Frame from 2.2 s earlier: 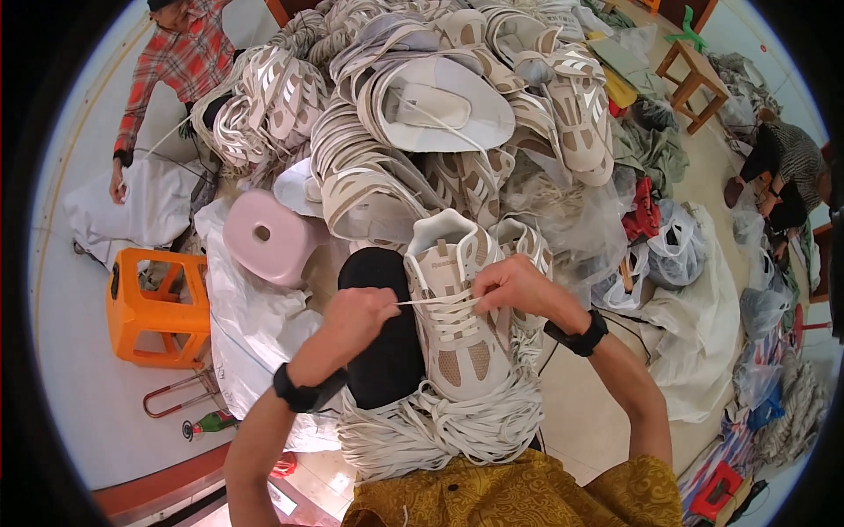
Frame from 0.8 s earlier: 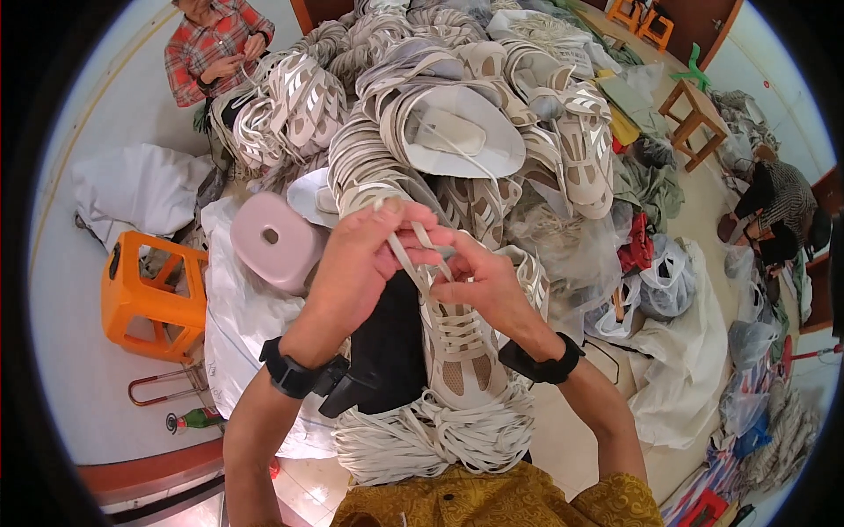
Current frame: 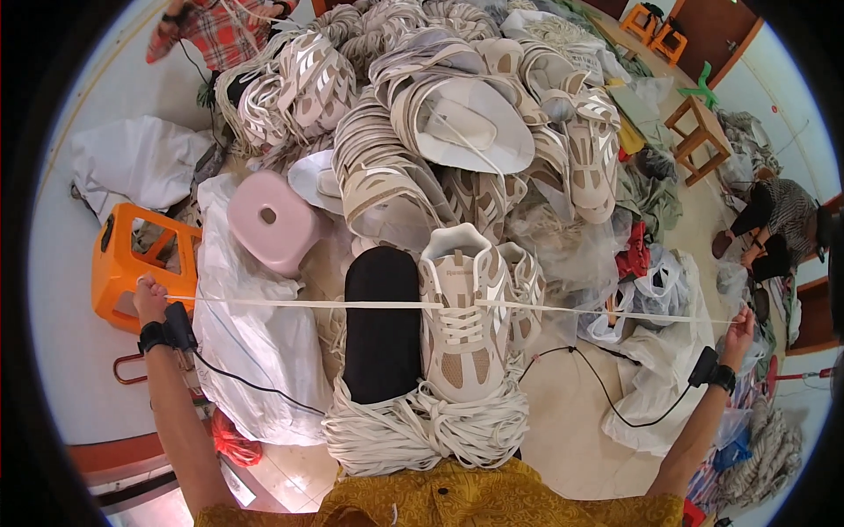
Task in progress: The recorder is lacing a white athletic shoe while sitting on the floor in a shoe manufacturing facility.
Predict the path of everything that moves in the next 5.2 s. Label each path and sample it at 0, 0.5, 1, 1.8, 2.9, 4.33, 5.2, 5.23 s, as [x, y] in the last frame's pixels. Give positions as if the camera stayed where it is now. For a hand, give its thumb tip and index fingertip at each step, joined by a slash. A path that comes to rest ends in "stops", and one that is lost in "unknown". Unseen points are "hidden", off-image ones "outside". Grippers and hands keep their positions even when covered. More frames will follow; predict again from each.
left hand: [146, 275]/[148, 278] [130, 263]/[139, 256] [427, 293]/[433, 284] [443, 304]/[450, 296] [443, 303]/[451, 295] [438, 300]/[444, 295] [446, 297]/[449, 291] [446, 297]/[450, 290]
right hand: [752, 315]/[750, 307] [716, 278]/[715, 263] [476, 306]/[474, 300] [474, 304]/[480, 301] [470, 299]/[476, 296] [465, 298]/[470, 299] [469, 297]/[470, 287] [470, 297]/[470, 287]

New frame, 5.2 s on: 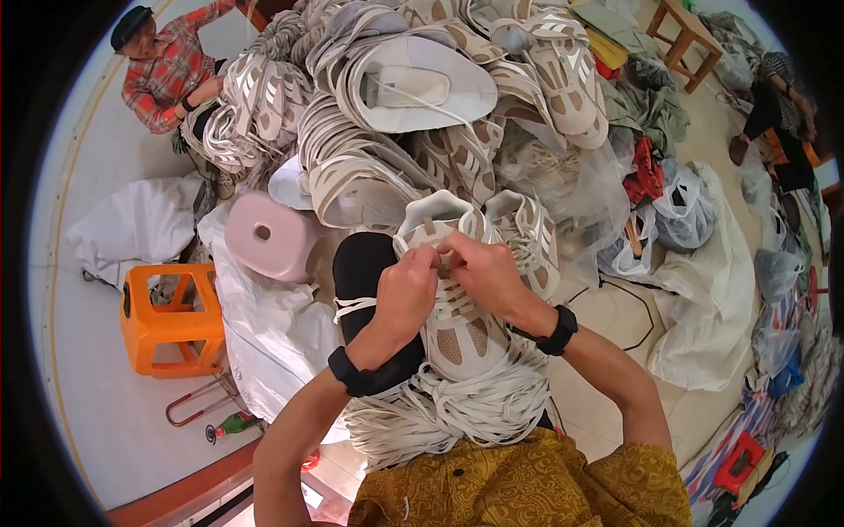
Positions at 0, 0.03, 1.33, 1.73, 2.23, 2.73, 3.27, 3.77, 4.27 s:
white and beige sneaker upper: [454, 292] [453, 292] [452, 292] [453, 293] [455, 293] [486, 242] [455, 284] stops
flat off-white shoelace: [450, 289] [449, 288] [448, 289] [455, 289] [462, 282] [459, 279] [455, 275] [434, 276] [440, 278]
left hand: [430, 270]/[431, 263] [430, 270]/[431, 262] [421, 282]/[424, 268] [437, 284]/[443, 276] [449, 274]/[448, 269] [475, 258]/[471, 253] [394, 272]/[390, 271] [154, 345]/[150, 340] [168, 356]/[163, 347]
right hand: [453, 265]/[450, 254] [454, 265]/[450, 255] [438, 265]/[436, 255] [476, 246]/[465, 239] [471, 258]/[467, 254] [478, 233]/[503, 233] [492, 241]/[499, 241] [702, 169]/[703, 169] [767, 218]/[771, 220]

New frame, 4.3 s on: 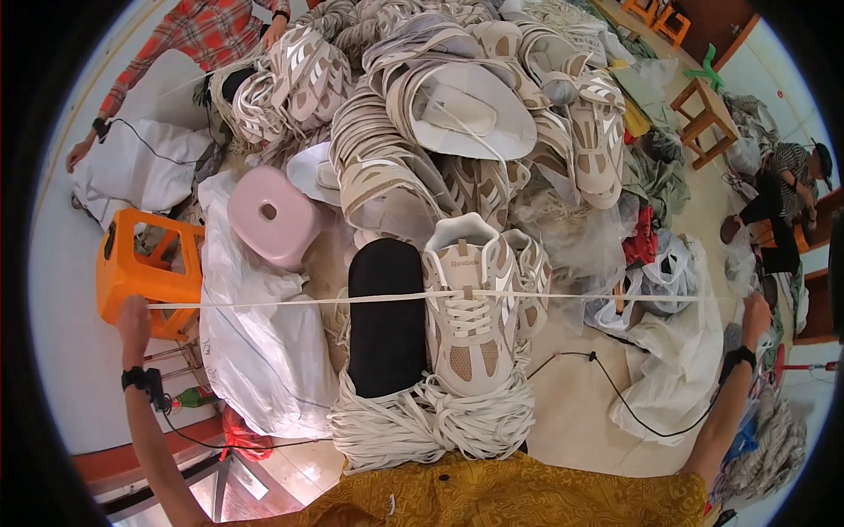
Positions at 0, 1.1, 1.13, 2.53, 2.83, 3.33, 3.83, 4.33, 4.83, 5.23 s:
left hand: [145, 310]/[142, 299] [311, 290]/[313, 283] [313, 291]/[314, 283] [163, 271]/[167, 268] [142, 286]/[145, 283] [362, 266]/[366, 256] [434, 296]/[433, 291] [435, 305]/[436, 292] [441, 294]/[434, 287] [464, 277]/[464, 276]
right hand: [746, 296]/[749, 298] [536, 280]/[533, 266] [536, 291]/[533, 274] [754, 285]/[750, 275] [751, 289]/[748, 283] [499, 286]/[485, 274] [468, 301]/[454, 282] [505, 282]/[496, 272] [491, 297]/[491, 296] [490, 297]/[493, 292]

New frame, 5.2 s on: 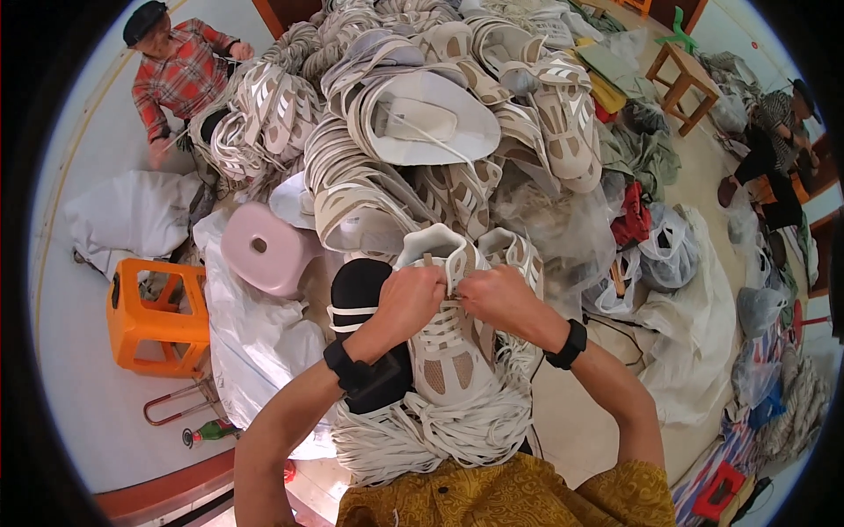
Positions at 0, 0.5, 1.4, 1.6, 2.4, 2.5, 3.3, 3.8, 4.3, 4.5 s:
flat off-white shoelace: [442, 319] [440, 327] [421, 309] [422, 306] [435, 302] [435, 301] [437, 302] [437, 301] [424, 304] [431, 301]
left hand: [440, 286]/[441, 285] [447, 296]/[449, 297] [178, 288]/[182, 275] [163, 304]/[165, 296] [324, 276]/[330, 272] [331, 282]/[336, 277] [391, 300]/[385, 294] [325, 309]/[321, 306] [149, 329]/[151, 323] [175, 312]/[177, 305]
right hand: [470, 302]/[473, 297] [468, 299]/[472, 291] [681, 190]/[666, 185] [723, 212]/[713, 204] [473, 305]/[464, 297] [471, 304]/[464, 299] [468, 296]/[474, 294] [490, 290]/[490, 285] [738, 203]/[732, 197] [739, 203]/[732, 195]

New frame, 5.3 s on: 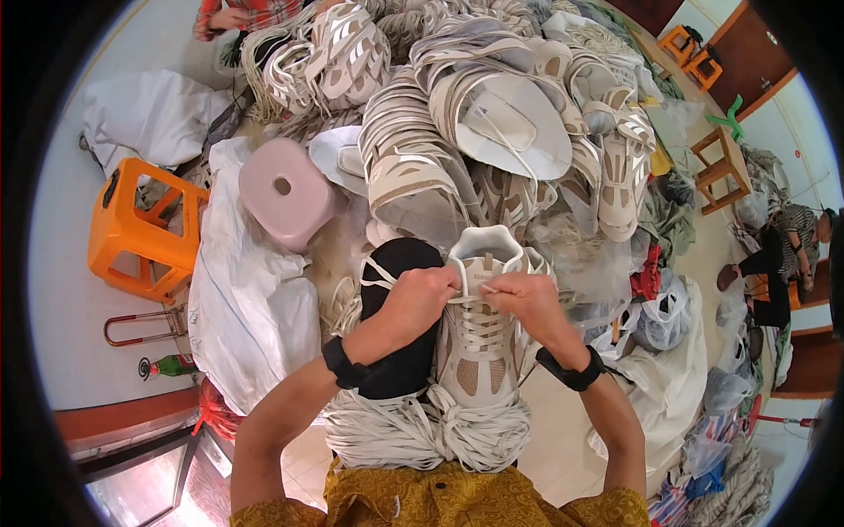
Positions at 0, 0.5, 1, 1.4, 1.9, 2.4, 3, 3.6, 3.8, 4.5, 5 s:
flat off-white shoelace: [477, 307] [478, 311] [476, 312] [474, 312] [473, 319] [472, 324] [503, 308] [483, 295] [481, 294] [479, 303] [477, 306]
left hand: [454, 290]/[451, 285] [451, 301]/[458, 289] [448, 295]/[445, 289] [449, 291]/[443, 288] [483, 283]/[475, 281] [488, 291]/[487, 291] [481, 310]/[492, 313] [245, 208]/[249, 200] [251, 207]/[250, 202] [453, 303]/[459, 298] [450, 346]/[444, 346]
right hand: [491, 296]/[489, 291] [495, 304]/[487, 295] [519, 302]/[514, 292] [513, 300]/[511, 295] [505, 299]/[513, 301] [506, 301]/[513, 294] [458, 350]/[464, 337] [703, 253]/[693, 246] [689, 260]/[682, 258] [505, 301]/[500, 294] [516, 287]/[510, 286]

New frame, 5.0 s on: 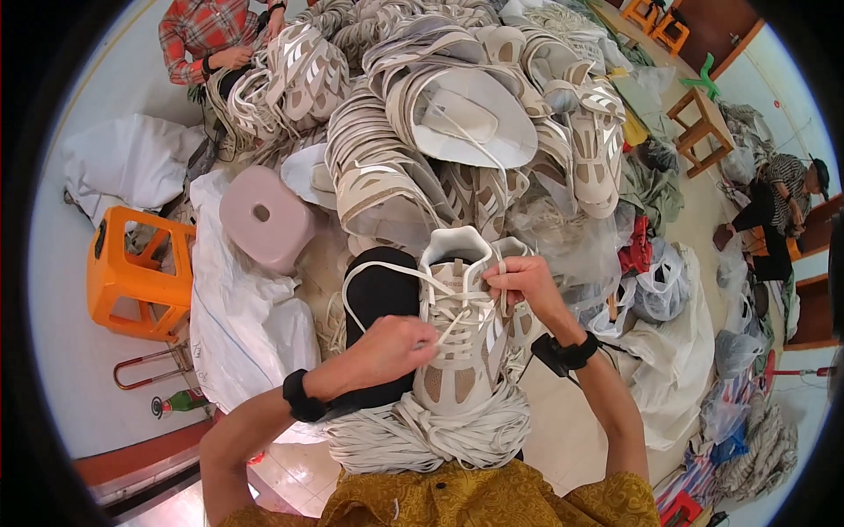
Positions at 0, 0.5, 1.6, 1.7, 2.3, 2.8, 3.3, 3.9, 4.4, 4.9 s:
left hand: [433, 348]/[428, 350] [433, 320]/[431, 310] [417, 282]/[419, 276] [382, 268]/[391, 270] [375, 255]/[378, 245] [415, 288]/[413, 286] [427, 294]/[427, 290] [426, 288]/[419, 290] [453, 276]/[441, 272] [456, 274]/[457, 274]
right hand: [494, 281]/[488, 281] [491, 322]/[494, 321] [497, 286]/[515, 296] [496, 285]/[508, 297] [583, 229]/[569, 223] [466, 300]/[463, 289] [499, 280]/[491, 275] [490, 290]/[488, 288] [487, 286]/[488, 282] [482, 288]/[487, 287]

